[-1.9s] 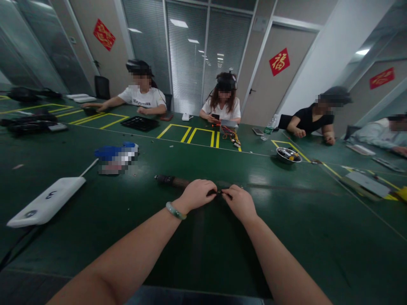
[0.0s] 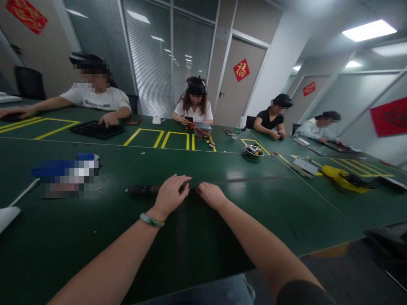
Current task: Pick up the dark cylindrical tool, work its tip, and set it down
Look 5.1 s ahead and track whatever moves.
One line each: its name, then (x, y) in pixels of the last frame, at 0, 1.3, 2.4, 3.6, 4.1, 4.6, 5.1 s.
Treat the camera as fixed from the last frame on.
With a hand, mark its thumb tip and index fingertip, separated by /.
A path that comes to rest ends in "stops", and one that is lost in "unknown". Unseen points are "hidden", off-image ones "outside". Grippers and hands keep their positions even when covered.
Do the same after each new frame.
dark cylindrical corded electric screwdriver: (158, 191) (280, 192) (280, 192) hidden hidden hidden (158, 190)
left hand: (188, 186)/(192, 179) (192, 197)/(191, 183) unknown
right hand: (199, 192)/(200, 190) (277, 202)/(287, 200) (169, 208)/(166, 194) unknown

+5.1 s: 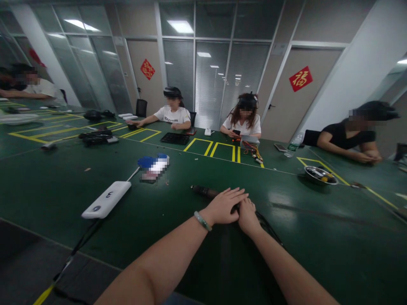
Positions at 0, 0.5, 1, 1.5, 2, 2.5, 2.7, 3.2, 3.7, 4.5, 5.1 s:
dark cylindrical corded electric screwdriver: (216, 195) (221, 197) (220, 202) (225, 202) (223, 202) (222, 201) stops
left hand: (238, 212)/(250, 194) (243, 211)/(245, 199) (240, 213)/(242, 201) (242, 211)/(245, 207) (242, 215)/(244, 212) stops
right hand: (238, 208)/(236, 197) (267, 233)/(269, 231) (261, 213)/(261, 212) (254, 212)/(252, 210) (254, 218)/(252, 217) (252, 217)/(253, 218) (253, 216)/(254, 218) (251, 217)/(252, 218) stops

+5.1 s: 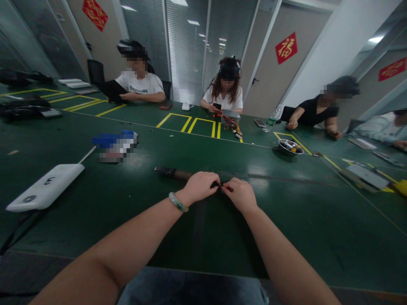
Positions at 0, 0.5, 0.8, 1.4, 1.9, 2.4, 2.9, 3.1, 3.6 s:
dark cylindrical corded electric screwdriver: (186, 176) (186, 176) (186, 176) (255, 180) (275, 186) (319, 200) stops
left hand: (218, 187)/(219, 184) (217, 187)/(222, 178) (218, 187)/(224, 176) (215, 181)/(218, 167) (215, 185)/(216, 171) (215, 188)/(216, 173) (209, 190)/(216, 176) stops
right hand: (224, 187)/(225, 189) (223, 185)/(223, 185) (223, 186)/(224, 185) (288, 195)/(289, 200) unknown

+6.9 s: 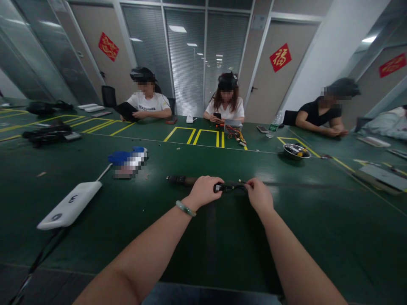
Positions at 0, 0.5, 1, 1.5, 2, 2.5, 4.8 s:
right hand: (247, 186)/(247, 187) (238, 192)/(237, 191) (234, 193)/(234, 194) (232, 194)/(233, 195) (232, 193)/(233, 195) (232, 192)/(231, 192) unknown

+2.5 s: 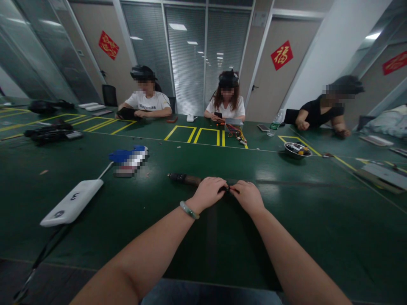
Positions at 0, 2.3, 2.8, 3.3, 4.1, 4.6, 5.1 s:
dark cylindrical corded electric screwdriver: (196, 181) hidden hidden (344, 213) (344, 213) (344, 213) (285, 193)
left hand: (224, 191)/(228, 188) (223, 193)/(222, 179) unknown

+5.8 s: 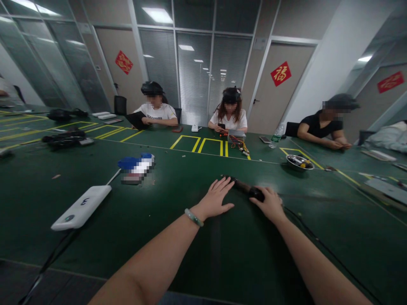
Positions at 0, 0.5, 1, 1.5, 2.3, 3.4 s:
dark cylindrical corded electric screwdriver: (247, 189) (208, 190) (206, 190) (203, 192) stops
left hand: (235, 204)/(234, 182) (232, 197)/(232, 180) (230, 201)/(231, 190) (231, 203)/(234, 196) stops
right hand: (254, 197)/(256, 188) (231, 205)/(235, 185) (262, 196)/(262, 197) (248, 197)/(245, 196) (239, 200)/(237, 200) (236, 199)/(234, 197)

